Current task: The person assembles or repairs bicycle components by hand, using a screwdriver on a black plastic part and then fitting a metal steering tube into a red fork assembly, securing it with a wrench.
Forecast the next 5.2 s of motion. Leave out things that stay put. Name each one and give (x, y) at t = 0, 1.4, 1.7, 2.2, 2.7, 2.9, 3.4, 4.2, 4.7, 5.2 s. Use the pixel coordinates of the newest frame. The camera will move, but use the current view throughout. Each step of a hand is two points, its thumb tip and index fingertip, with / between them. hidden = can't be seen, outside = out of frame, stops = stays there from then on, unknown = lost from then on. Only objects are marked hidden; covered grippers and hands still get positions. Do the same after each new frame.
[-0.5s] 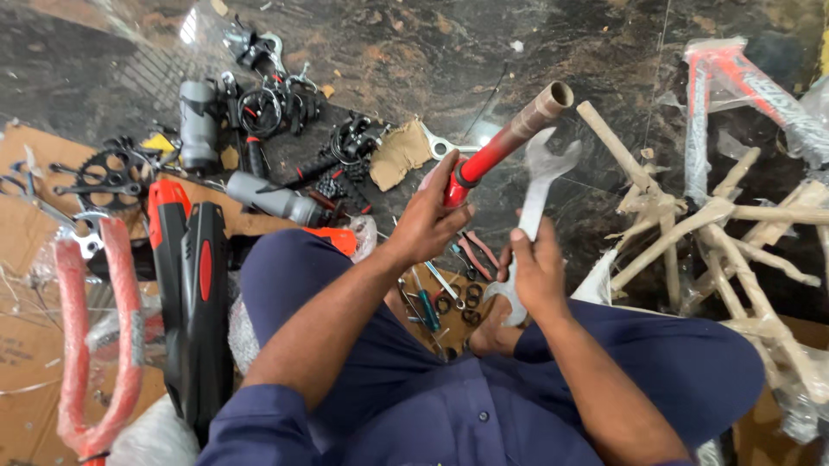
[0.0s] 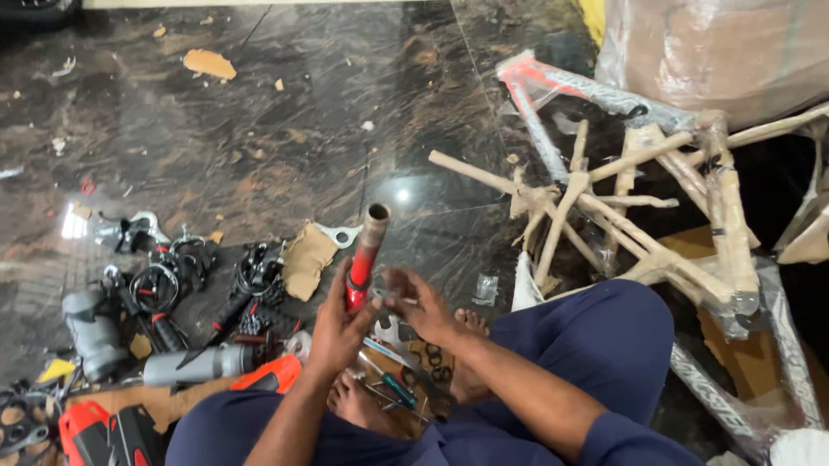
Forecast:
red bicycle fork with steerer tube: (356, 290) (378, 283) (379, 288) (388, 280) (388, 281) (389, 279) (388, 278) (388, 277) (385, 283) (386, 283)
black headset ring: hidden (417, 209) (403, 242) (392, 271) (392, 271) (393, 269) (393, 268) (395, 265) (387, 273) (393, 273)
left hand: (376, 302)/(346, 259) (389, 310)/(366, 260) (390, 308)/(368, 257) (400, 306)/(375, 253) (398, 306)/(376, 253) (400, 304)/(380, 252) (397, 303)/(377, 249) (398, 304)/(377, 252) (396, 306)/(384, 260) (393, 308)/(384, 258)
right hand: (395, 305)/(393, 270) (428, 225)/(418, 175) (427, 265)/(405, 188) (401, 285)/(393, 232) (399, 287)/(394, 244) (399, 281)/(400, 242) (401, 283)/(401, 245) (401, 282)/(403, 243) (397, 288)/(392, 242) (399, 288)/(396, 246)

